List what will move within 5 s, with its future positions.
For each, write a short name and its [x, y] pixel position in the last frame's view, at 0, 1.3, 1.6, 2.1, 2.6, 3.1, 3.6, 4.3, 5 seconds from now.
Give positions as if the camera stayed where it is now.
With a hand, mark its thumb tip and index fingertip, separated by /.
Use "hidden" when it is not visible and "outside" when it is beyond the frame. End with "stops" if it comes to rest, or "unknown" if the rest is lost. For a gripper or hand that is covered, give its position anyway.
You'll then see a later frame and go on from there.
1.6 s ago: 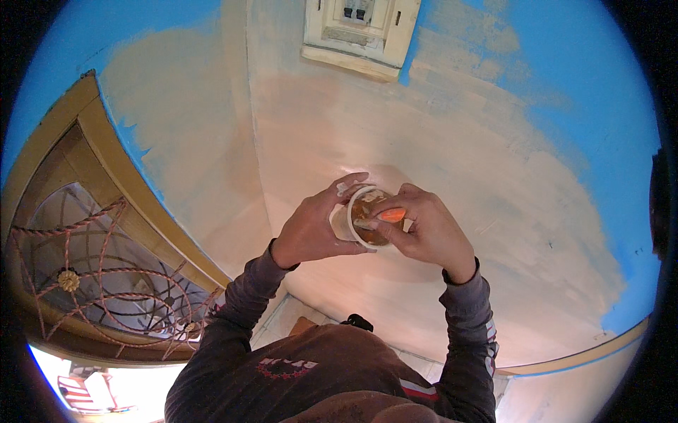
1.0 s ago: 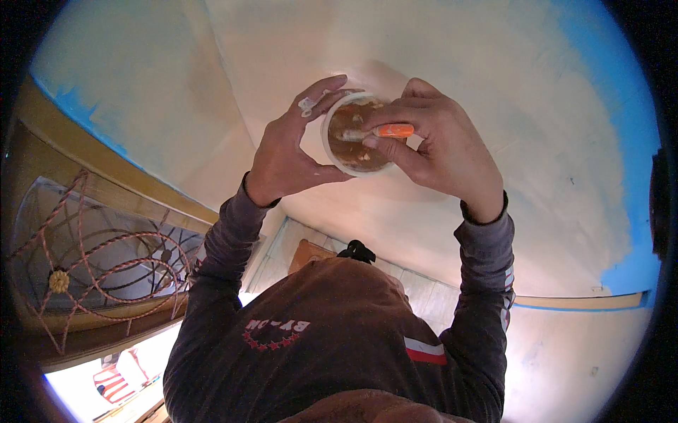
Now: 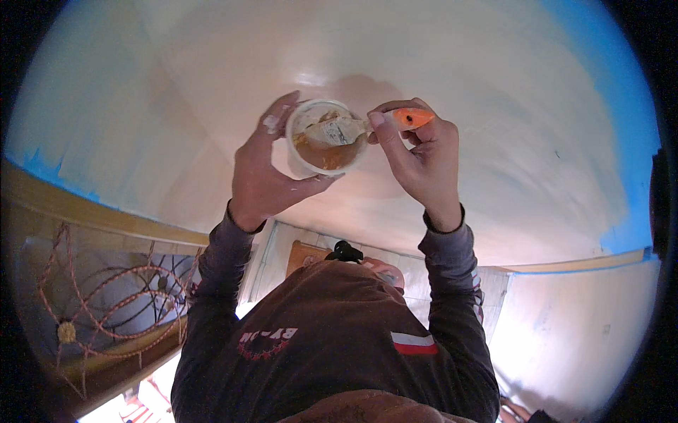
clear plastic paint cup: [325, 139] [362, 74] [349, 87] [338, 93] [350, 88] [344, 91] [345, 89] [338, 93] [340, 93]
paintbrush with orange-tipped handle: [366, 126] [623, 132] [495, 11] [629, 169] [583, 87] [507, 11] [520, 20] outside [547, 56]
left hand: [332, 171]/[296, 93] [383, 107]/[334, 12] [369, 119]/[314, 23] [356, 121]/[309, 29] [371, 119]/[319, 26] [368, 119]/[308, 29] [365, 118]/[309, 26] [360, 120]/[298, 31] [357, 121]/[300, 30]
right hand: [376, 121]/[374, 115] [634, 177]/[626, 157] [532, 40]/[534, 33] [636, 192]/[631, 183] [611, 125]/[599, 98] [526, 29]/[525, 24] [543, 63]/[546, 48] [469, 19]/outside [559, 92]/[561, 81]

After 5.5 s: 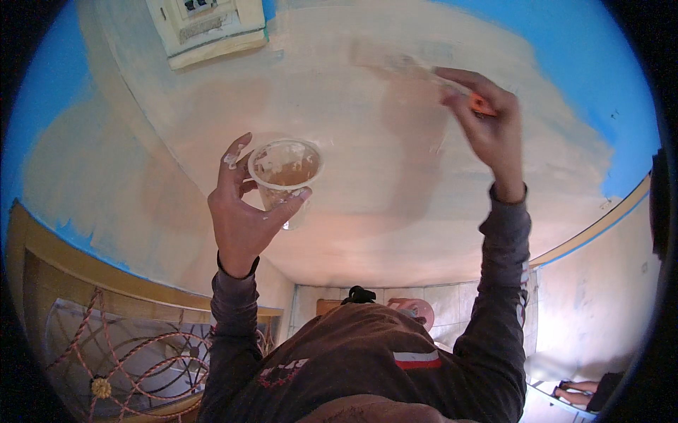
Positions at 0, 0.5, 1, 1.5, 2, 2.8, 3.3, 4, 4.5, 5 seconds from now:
paintbrush with orange-tipped handle: [426, 72] [532, 115] [536, 79] [537, 45] [536, 26] outside [614, 96] [548, 73] [560, 94] [352, 59]
left hand: [302, 189]/[250, 136] [298, 193]/[250, 136] [300, 192]/[248, 133] [299, 194]/[246, 135] [303, 192]/[249, 134] [301, 194]/[239, 135] [300, 192]/[246, 131] [294, 202]/[249, 137] [283, 212]/[243, 145] [292, 212]/[252, 147]
right hand: [449, 94]/[443, 76] [546, 134]/[543, 118] outside [556, 57]/[549, 45] [556, 43]/[547, 29] outside [625, 114]/[623, 104] [560, 88]/[553, 78] [571, 109]/[567, 101] [366, 54]/[363, 39]

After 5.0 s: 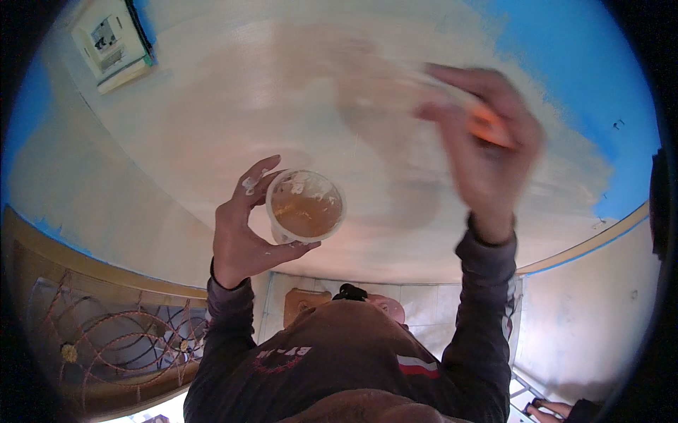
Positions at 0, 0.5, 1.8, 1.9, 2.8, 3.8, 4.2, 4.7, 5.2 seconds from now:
paintbrush with orange-tipped handle: [429, 93] [236, 53] [542, 89] [487, 63] [615, 170] [568, 138] [614, 186] [573, 169] [517, 140]
left hand: [312, 239]/[276, 161] [322, 235]/[274, 160] [316, 243]/[287, 157] [314, 242]/[286, 157] [304, 243]/[285, 154] [300, 235]/[282, 146] [303, 236]/[285, 148] [302, 236]/[287, 145] [306, 236]/[291, 141]
right hand: [449, 93]/[446, 73] [243, 68]/[261, 63] [575, 123]/[569, 110] [514, 81]/[510, 67] [621, 183]/[620, 178] [582, 155]/[574, 147] [618, 195]/[614, 192] [561, 182]/[576, 179] [529, 160]/[526, 151]

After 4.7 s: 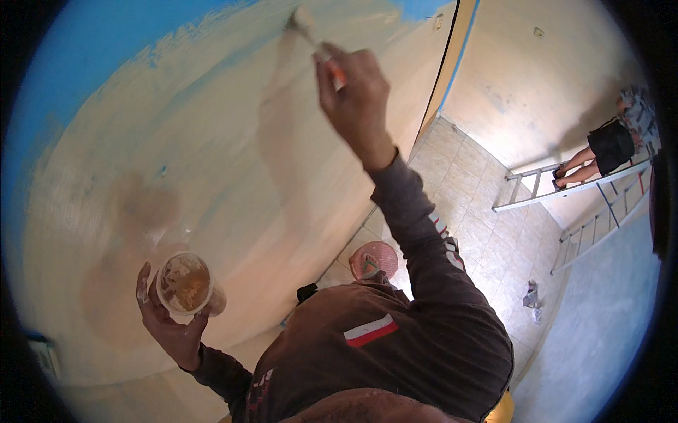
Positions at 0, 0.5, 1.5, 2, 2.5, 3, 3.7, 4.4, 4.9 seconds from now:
clear plastic paint cup: [188, 284] [186, 284] [192, 292] [203, 300] [205, 303] [204, 302] [198, 291] [196, 291] [193, 284]
paintbrush with orange-tipped handle: [316, 45] [236, 99] [271, 93] [291, 71] [341, 64] [231, 153] [379, 26] [336, 34] [351, 33]
left hand: [205, 303]/[144, 268] [204, 303]/[143, 265] [210, 308]/[151, 275] [219, 315]/[169, 285] [221, 318]/[173, 290] [219, 318]/[170, 290] [216, 307]/[163, 277] [215, 309]/[161, 275] [209, 304]/[155, 265]
right hand: [319, 66]/[326, 48] [260, 97]/[256, 91] [279, 107]/[284, 92] [312, 64]/[307, 67] [347, 80]/[348, 67] [246, 170]/[245, 150] [381, 36]/[381, 30] [337, 54]/[345, 39] [341, 52]/[351, 39]

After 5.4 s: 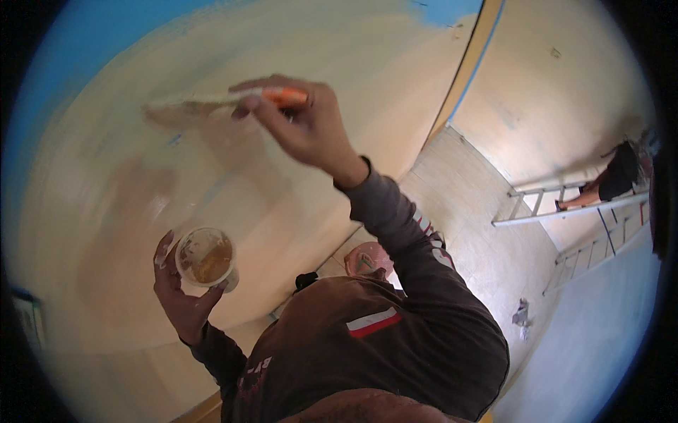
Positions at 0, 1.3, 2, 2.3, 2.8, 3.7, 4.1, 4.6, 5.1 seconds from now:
clear plastic paint cup: [207, 258] [217, 254] [213, 245] [208, 240] [212, 238] [130, 203] [113, 193] [120, 202] [124, 228]
paintbrush with orange-tipped handle: [228, 100] [213, 5] [287, 19] [198, 212] [209, 233] outside outside outside [98, 34]
left hand: [221, 281]/[169, 234] [239, 274]/[183, 234] [236, 260]/[179, 231] [233, 258]/[166, 230] [235, 256]/[174, 229] [142, 190]/[75, 179] [124, 173]/[61, 166] [127, 188]/[69, 177] [139, 218]/[75, 207]
right hand: [258, 102]/[249, 91] outside [322, 5]/[307, 5] [206, 200]/[196, 195] [217, 229]/[214, 223] outside outside outside [89, 50]/[77, 49]

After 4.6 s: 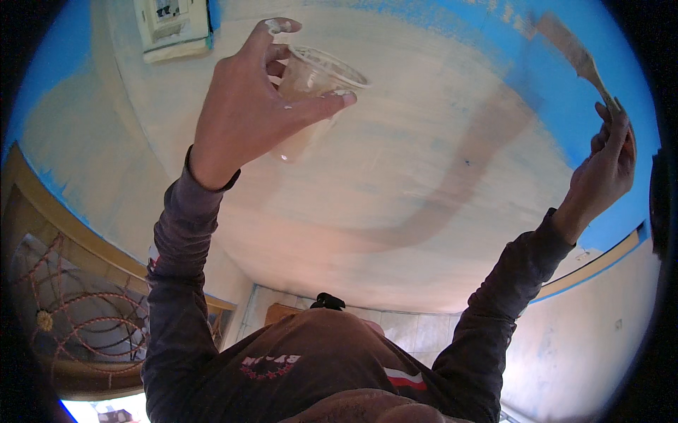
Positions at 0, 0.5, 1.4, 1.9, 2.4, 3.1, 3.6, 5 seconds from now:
clear plastic paint cup: [318, 97] [298, 116] [277, 122] [295, 120] [280, 127] [289, 127] [271, 131] [302, 121]
paintbrush with orange-tipped handle: [597, 82] outside outside outside outside [538, 43] hidden [550, 67]
left hand: [338, 97]/[302, 30] [320, 125]/[279, 52] [319, 129]/[281, 63] [310, 134]/[273, 72] [301, 138]/[258, 75] [307, 144]/[269, 79] [293, 144]/[247, 84] [317, 139]/[282, 70]
right hand: [615, 109]/[610, 97] outside outside outside outside [567, 70]/[553, 44] outside [568, 92]/[557, 66]

